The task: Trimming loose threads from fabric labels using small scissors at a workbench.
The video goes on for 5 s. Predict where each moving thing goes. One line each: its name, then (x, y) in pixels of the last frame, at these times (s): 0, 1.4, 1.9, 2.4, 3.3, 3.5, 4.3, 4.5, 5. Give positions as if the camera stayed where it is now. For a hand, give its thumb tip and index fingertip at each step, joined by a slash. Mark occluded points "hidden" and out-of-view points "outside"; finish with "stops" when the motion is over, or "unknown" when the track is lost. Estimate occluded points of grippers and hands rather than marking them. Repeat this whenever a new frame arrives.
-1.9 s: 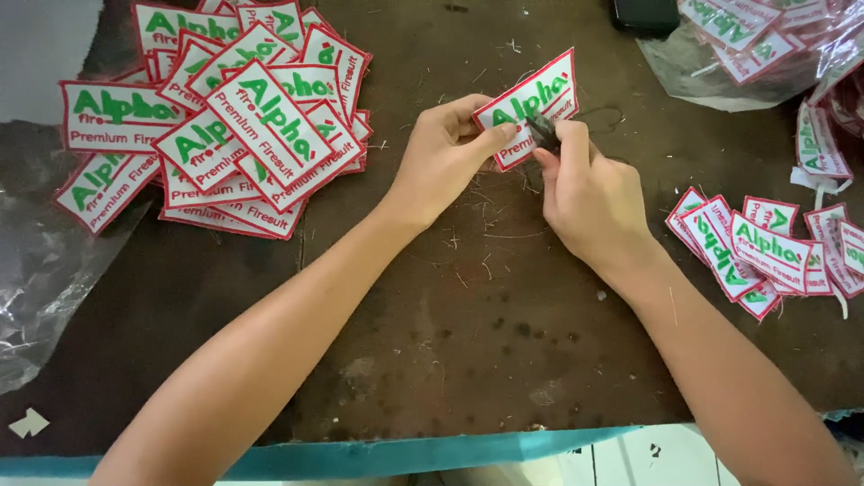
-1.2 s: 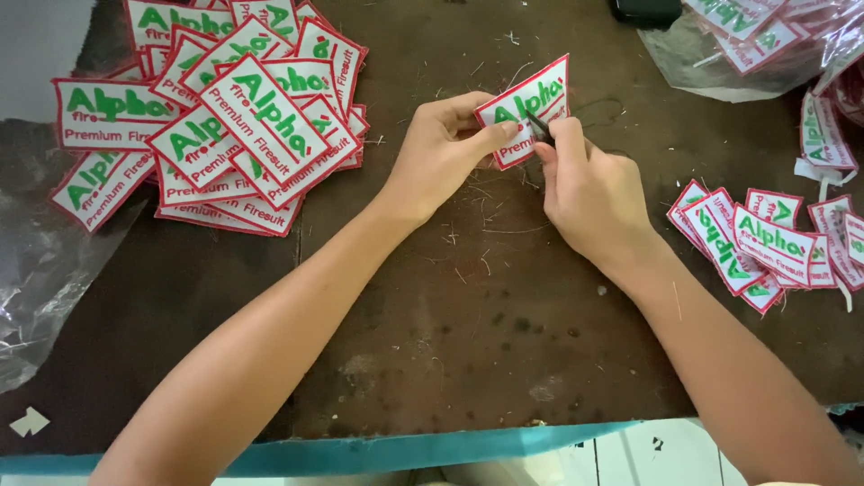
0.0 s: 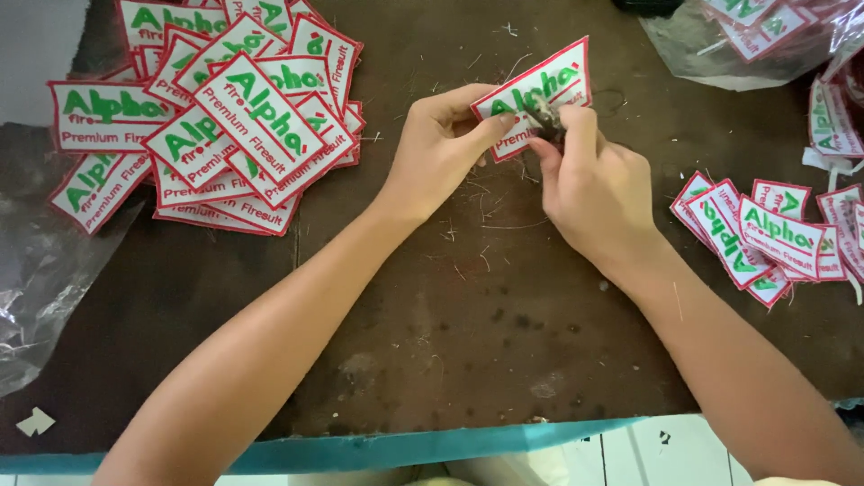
red-bordered Alpha fabric label: (533, 99) (503, 73) (526, 113) (513, 94) (485, 93) (486, 93) (489, 73) stops
small thread scissors: (549, 123) (548, 125) (594, 130) (591, 125) (553, 115) (557, 117) (545, 124) (550, 122) (546, 127)
left hand: (512, 120)/(525, 107) (476, 95)/(477, 68) (497, 108)/(498, 97) (511, 108)/(500, 91) (492, 102)/(485, 84) (494, 101)/(489, 84) (490, 82)/(479, 74) (491, 83)/(484, 79) (490, 83)/(483, 80)
right hand: (542, 138)/(566, 124) (541, 150)/(563, 123) (537, 130)/(568, 126) (560, 120)/(545, 136) (552, 131)/(571, 117) (560, 131)/(573, 125) (542, 142)/(562, 120) (563, 121)/(573, 133) (554, 131)/(567, 131)

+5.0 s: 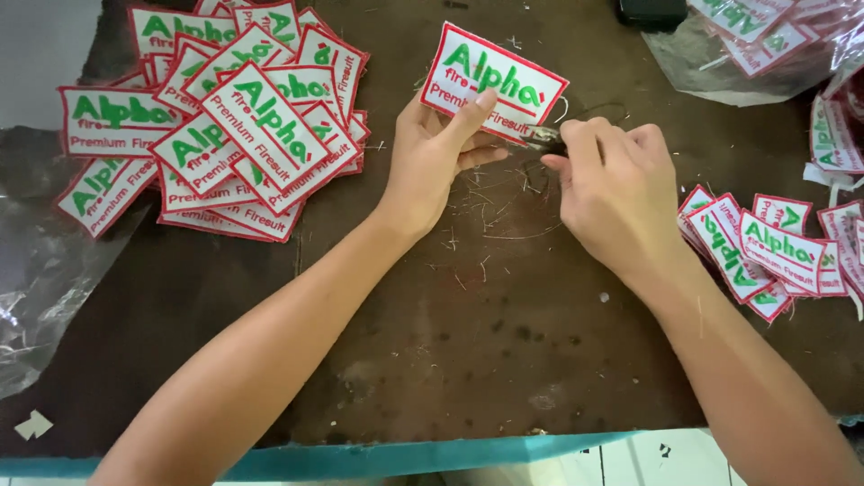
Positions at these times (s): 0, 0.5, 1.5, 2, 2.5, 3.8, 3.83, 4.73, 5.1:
red-bordered Alpha fabric label: (493, 85) (493, 89) (499, 100) (496, 99) (495, 97) (522, 121) (522, 122) (548, 107) (561, 110)
small thread scissors: (549, 140) (574, 125) (567, 132) (559, 140) (554, 140) (604, 145) (605, 145) (577, 126) (551, 129)
left hand: (494, 97)/(488, 94) (493, 99)/(487, 94) (530, 142)/(518, 115) (525, 144)/(510, 113) (521, 143)/(507, 112) (505, 101)/(496, 118) (520, 112)/(508, 119) (518, 125)/(512, 98) (515, 122)/(535, 101)
right hand: (558, 144)/(570, 144) (579, 132)/(592, 135) (566, 149)/(579, 134) (552, 157)/(574, 145) (549, 155)/(570, 145) (562, 141)/(587, 165) (562, 142)/(586, 164) (557, 135)/(590, 110) (541, 145)/(569, 130)

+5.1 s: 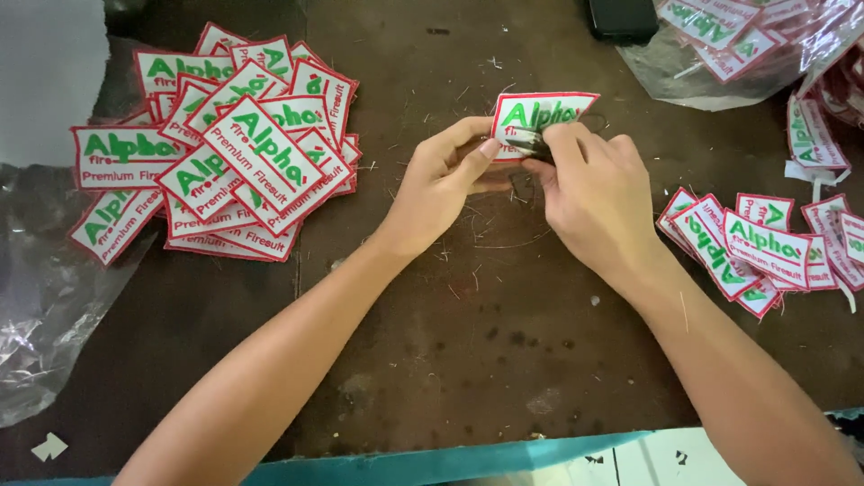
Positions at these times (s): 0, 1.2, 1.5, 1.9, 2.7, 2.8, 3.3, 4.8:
red-bordered Alpha fabric label: (540, 127) (558, 128) (558, 119) (493, 154) (513, 187) (512, 184) (528, 136) (494, 116)
small thread scissors: (535, 144) (636, 137) (636, 138) (548, 200) (539, 148) (547, 143) (602, 167) (538, 167)
left hand: (497, 141)/(515, 120) (456, 111)/(489, 121) (429, 102)/(440, 85) (482, 140)/(482, 117) (515, 171)/(516, 134) (512, 169)/(513, 130) (481, 126)/(491, 127) (464, 115)/(482, 114)
right hand: (525, 160)/(551, 145) (592, 115)/(585, 139) (600, 116)/(592, 134) (497, 215)/(511, 176) (532, 158)/(551, 157) (548, 148)/(561, 148) (560, 145)/(553, 156) (525, 190)/(540, 157)

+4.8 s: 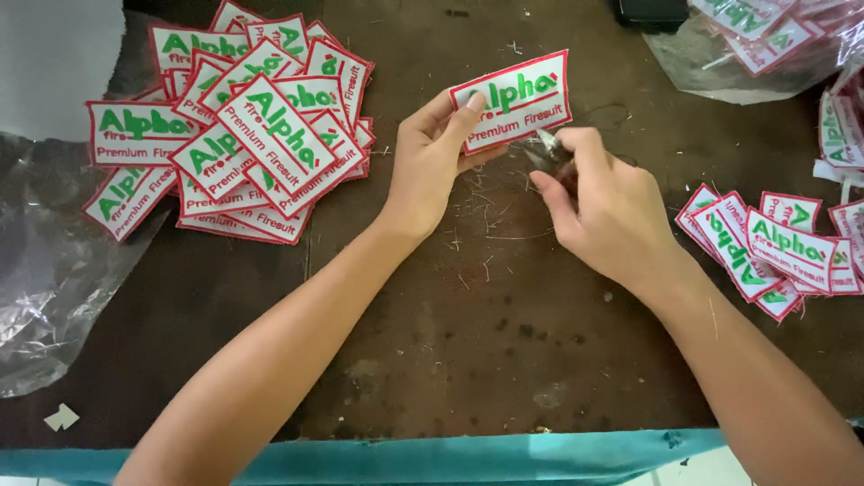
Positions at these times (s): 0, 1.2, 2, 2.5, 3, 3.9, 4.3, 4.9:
red-bordered Alpha fabric label: (512, 103) (539, 131) (322, 139) stops
small thread scissors: (555, 157) (559, 145) (539, 127) (525, 136) (533, 140) (551, 150) (522, 234) (537, 241)
red-bordered Alpha fabric label: (788, 250) (788, 250) (788, 250) (785, 251) (833, 182) (492, 115) (513, 135) (542, 140)
left hand: (481, 100)/(500, 100) (505, 124)/(506, 138) unknown
right hand: (540, 180)/(558, 147) (545, 162)/(571, 135) (536, 148)/(554, 126) (513, 151)/(546, 128) (514, 146)/(528, 132) (541, 176)/(562, 145) (500, 231)/(508, 241) (512, 232)/(484, 227)

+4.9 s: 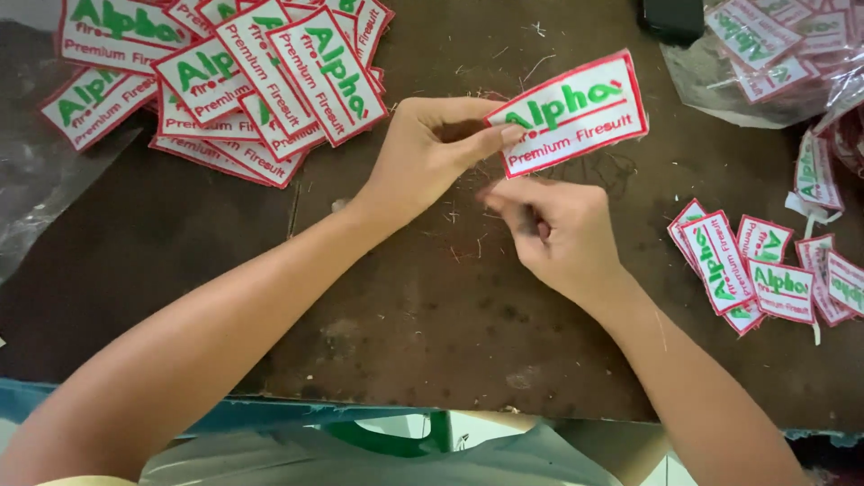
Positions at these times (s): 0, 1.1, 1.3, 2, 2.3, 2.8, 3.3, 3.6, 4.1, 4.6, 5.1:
small thread scissors: (539, 223) (533, 157) (532, 152) (526, 163) (521, 168) (532, 157) (533, 161) (545, 155) (539, 153) (534, 149) (532, 150)
red-bordered Alpha fabric label: (570, 115) (550, 118) (550, 113) (543, 114) (547, 118) (552, 92) (552, 107) (553, 97) (563, 84) (564, 79) (562, 76)
left hand: (519, 130)/(526, 122) (503, 115)/(519, 129) (501, 115)/(517, 132) (495, 107)/(498, 136) (502, 118)/(506, 141) (501, 112)/(511, 122) (495, 115)/(505, 123) (499, 115)/(512, 120) (496, 116)/(517, 126) (508, 116)/(511, 132) (503, 125)/(517, 124)
right hand: (514, 210)/(488, 200) (540, 175)/(553, 147) (534, 171)/(552, 149) (528, 185)/(541, 167) (530, 181)/(535, 172) (534, 177)/(547, 172) (541, 179)/(539, 170) (539, 176)/(553, 170) (530, 176)/(555, 161) (526, 171)/(553, 163) (527, 169)/(551, 165)

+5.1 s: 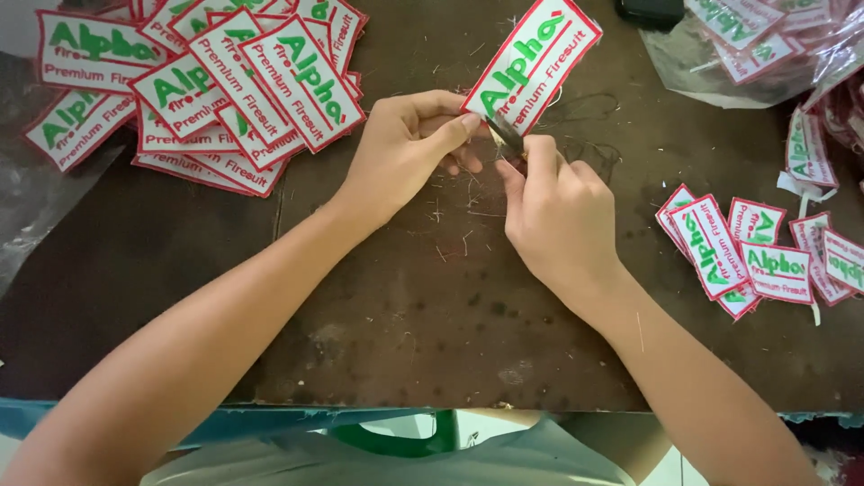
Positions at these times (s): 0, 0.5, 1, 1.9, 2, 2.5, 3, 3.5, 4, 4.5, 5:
small thread scissors: (512, 143) (643, 106) (633, 118) (587, 108) (574, 114) (564, 122) (557, 123) (565, 118) (537, 124) (561, 113) (532, 139)
red-bordered Alpha fabric label: (532, 66) (552, 117) (514, 131) (467, 80) (464, 84) (472, 87) (481, 94) (480, 92) (498, 116) (504, 129) (502, 126)
left hand: (477, 119)/(492, 118) (488, 139)/(496, 145) (496, 145)/(479, 113) (429, 78)/(432, 82) (430, 80)/(426, 90) (439, 82)/(438, 93) (447, 87)/(446, 98) (448, 86)/(446, 97) (467, 107)/(477, 110) (474, 119)/(492, 109) (475, 115)/(489, 105)
right hand: (508, 162)/(531, 157) (592, 110)/(635, 104) (578, 114)/(606, 127) (579, 122)/(591, 122) (572, 131)/(582, 133) (565, 135)/(581, 137) (566, 126)/(577, 138) (577, 126)/(584, 136) (539, 143)/(560, 128) (553, 138)/(568, 118) (522, 160)/(539, 145)

